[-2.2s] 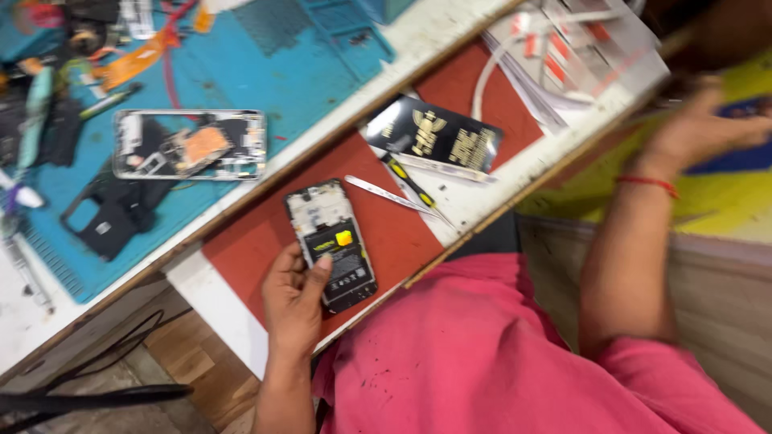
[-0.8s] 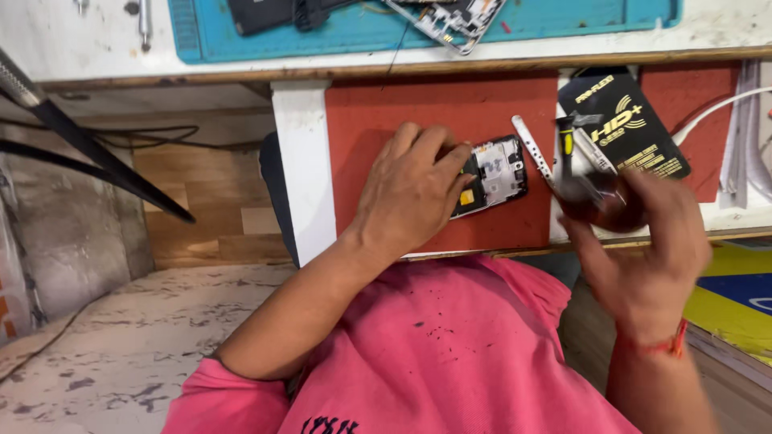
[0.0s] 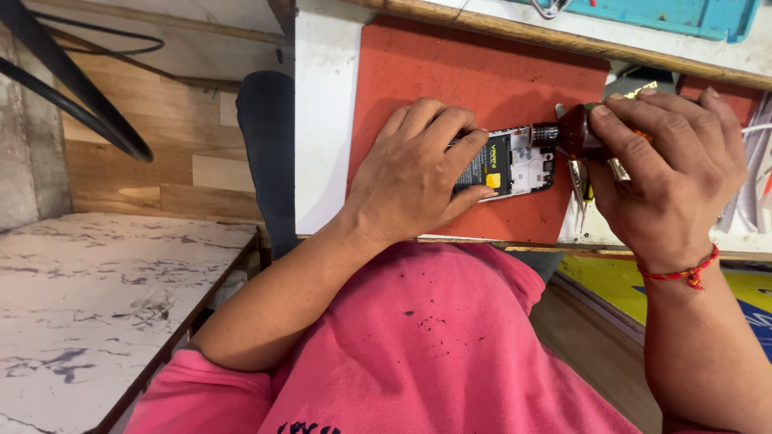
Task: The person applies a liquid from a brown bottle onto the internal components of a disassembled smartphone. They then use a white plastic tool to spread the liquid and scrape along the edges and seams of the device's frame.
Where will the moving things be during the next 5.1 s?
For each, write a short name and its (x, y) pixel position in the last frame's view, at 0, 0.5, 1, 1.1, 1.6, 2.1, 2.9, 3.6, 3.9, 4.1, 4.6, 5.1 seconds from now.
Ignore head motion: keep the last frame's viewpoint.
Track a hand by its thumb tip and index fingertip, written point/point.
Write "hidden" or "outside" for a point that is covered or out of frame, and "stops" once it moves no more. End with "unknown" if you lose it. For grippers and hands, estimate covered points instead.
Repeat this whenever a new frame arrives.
brown bottle: (603, 133) (601, 121) (600, 118) (600, 117) (594, 118) (606, 119) stops
right hand: (596, 142)/(601, 123) (619, 139)/(601, 126) (615, 137)/(599, 124) (615, 136)/(599, 125) (607, 135)/(588, 123) (616, 137)/(599, 128) (605, 122)/(588, 117) (615, 130)/(599, 117) (619, 127)/(601, 118) (621, 132)/(602, 118) (621, 129)/(597, 114) (615, 128)/(597, 114)

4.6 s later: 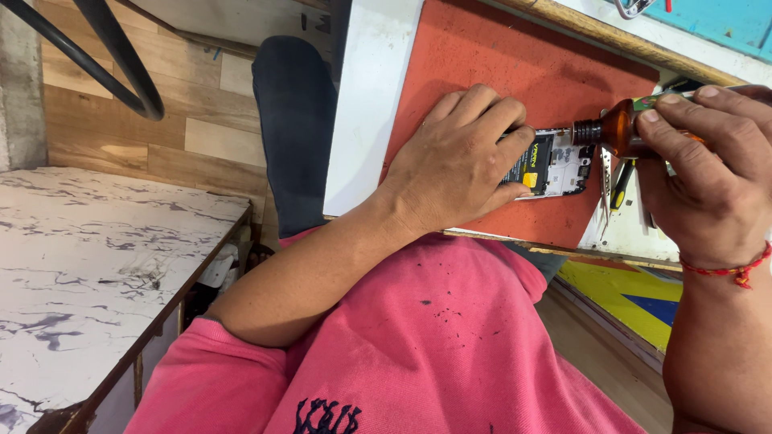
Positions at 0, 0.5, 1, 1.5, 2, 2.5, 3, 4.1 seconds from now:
disassembled smartphone with battery: (525, 165) (524, 165) (521, 166) (531, 166) (571, 179) (576, 121) (565, 120) (556, 117)
brown bottle: (649, 128) (648, 127) (642, 135) (674, 147) (697, 171) (681, 175) (660, 180) (650, 167)
left hand: (528, 197)/(526, 138) (526, 196)/(525, 137) (525, 195)/(526, 134) (520, 202)/(512, 135) (540, 185)/(552, 162) (532, 150)/(545, 123) (530, 151)/(534, 132) (511, 151)/(525, 135)
right hand: (659, 139)/(643, 121) (653, 139)/(643, 121) (650, 145)/(640, 134) (634, 163)/(695, 138) (640, 186)/(736, 142) (634, 187)/(719, 138) (614, 199)/(688, 143) (612, 185)/(672, 142)

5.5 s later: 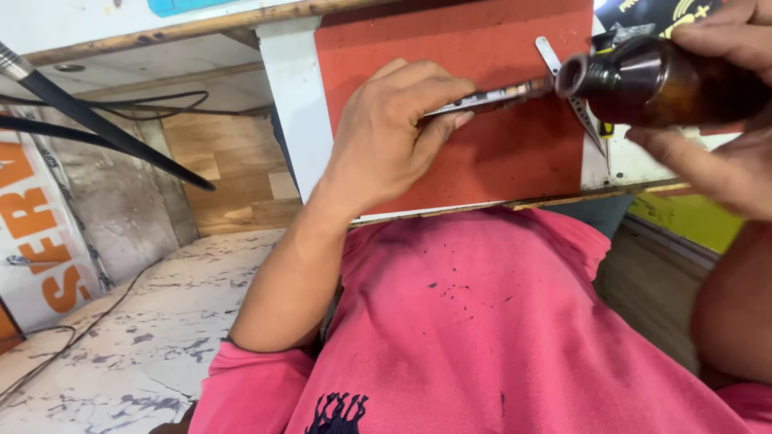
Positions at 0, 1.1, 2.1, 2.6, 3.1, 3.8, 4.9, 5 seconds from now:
disassembled smartphone with battery: (485, 100) (530, 93) (528, 88) (527, 91) (525, 92) (527, 88) (503, 103) (504, 104)
brown bottle: (669, 82) outside outside outside outside outside outside outside
left hand: (464, 114)/(471, 93) (493, 98)/(504, 71) (494, 91)/(504, 65) (495, 92)/(505, 66) (492, 92)/(500, 63) (491, 89)/(499, 62) (489, 91)/(485, 74) (484, 90)/(485, 77)
right hand: (629, 124)/(685, 40) (655, 14)/outside (647, 6)/(617, 6) (627, 14)/(580, 20) (658, 20)/(619, 17) outside (718, 27)/outside (690, 28)/outside

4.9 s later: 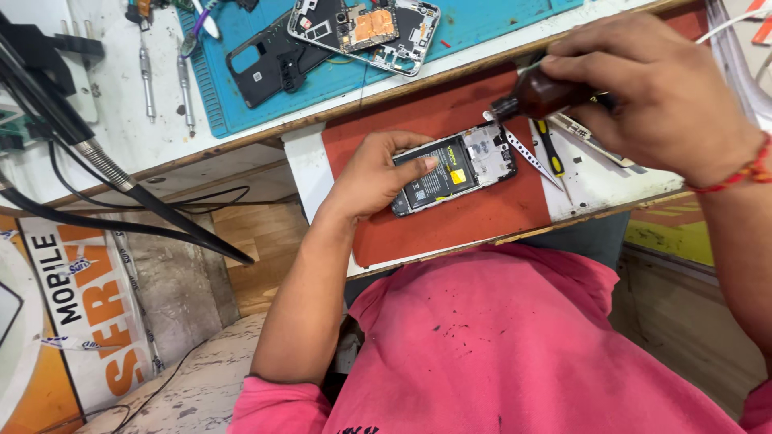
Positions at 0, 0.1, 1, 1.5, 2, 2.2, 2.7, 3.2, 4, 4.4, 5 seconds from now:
disassembled smartphone with battery: (452, 170) (455, 170) (454, 165) (456, 164) (446, 175) (429, 178) (424, 174) (413, 188) (410, 166) stops
brown bottle: (552, 89) (533, 92) (492, 98) (492, 98) (638, 55) (593, 8) outside (477, 9) stops
white plastic cutter tool: (594, 142) (594, 142) (594, 142) (594, 142) (594, 142) (594, 142) (594, 142) (589, 137) (582, 130) (561, 100) (501, 148)
left hand: (437, 163)/(437, 150) (435, 163)/(439, 152) (431, 155)/(428, 142) (433, 155)/(428, 142) (426, 174)/(419, 157) (411, 180)/(404, 162) (401, 178)/(395, 160) (397, 187)/(391, 170) (413, 208)/(377, 148) (408, 208)/(384, 161) (421, 210)/(387, 153)
right hand: (572, 109)/(551, 69) (553, 111)/(527, 77) (519, 93)/(483, 89) (521, 92)/(479, 88) (622, 91)/(656, 36) (594, 48)/outside (474, 12)/outside (535, 164)/(545, 140) (586, 152)/(604, 147) (556, 112)/(555, 120) (479, 153)/(473, 136)

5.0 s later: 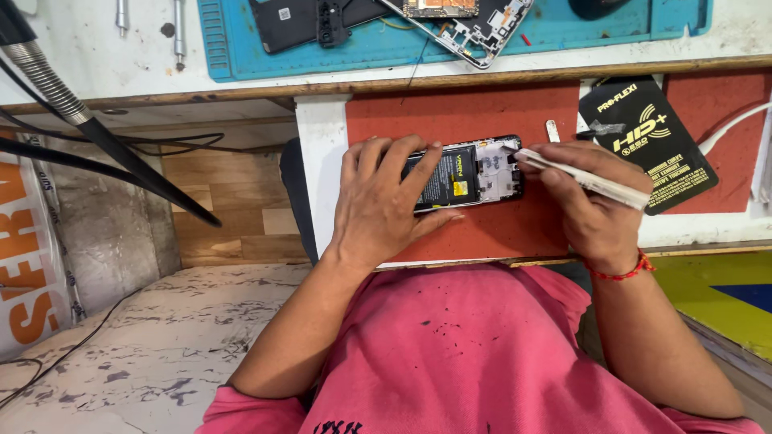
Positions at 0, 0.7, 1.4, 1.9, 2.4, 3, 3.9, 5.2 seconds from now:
white plastic cutter tool: (583, 178) (553, 191) (575, 179) (558, 189) (563, 189) (542, 206) (540, 211) (519, 200)
left hand: (458, 220)/(436, 148) (466, 216)/(440, 149) (425, 177)/(397, 188) (466, 219)/(440, 152) (468, 215)/(468, 175) (467, 213)/(467, 175) (470, 214)/(468, 175) (467, 216)/(461, 182)
right hand: (544, 172)/(540, 151) (511, 173)/(520, 161) (530, 164)/(537, 159) (516, 171)/(531, 166) (522, 170)/(515, 158) (516, 188)/(499, 172) (518, 190)/(497, 172) (490, 161)/(493, 159)

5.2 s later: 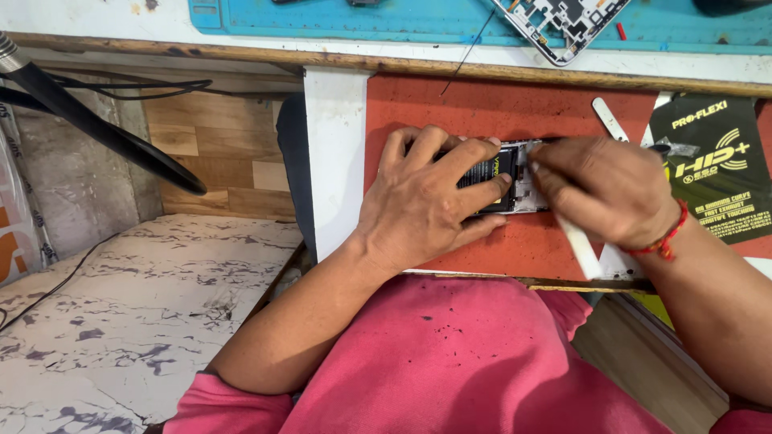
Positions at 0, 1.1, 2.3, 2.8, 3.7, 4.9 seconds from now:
disassembled smartphone with battery: (501, 177) (525, 208) (523, 189) (505, 197) (563, 182) (589, 177)
white plastic cutter tool: (571, 225) (724, 214) (676, 270) (565, 300) (646, 300) (680, 302)
left hand: (498, 226)/(498, 188) (496, 216)/(496, 185) (485, 213)/(499, 188) (456, 225)/(474, 194) (508, 234)/(532, 187) (571, 203)/(571, 171)
right hand: (539, 169)/(544, 169) (653, 194)/(674, 196) (602, 212)/(625, 216) (525, 243)/(540, 240) (584, 253)/(612, 246) (623, 257)/(641, 246)

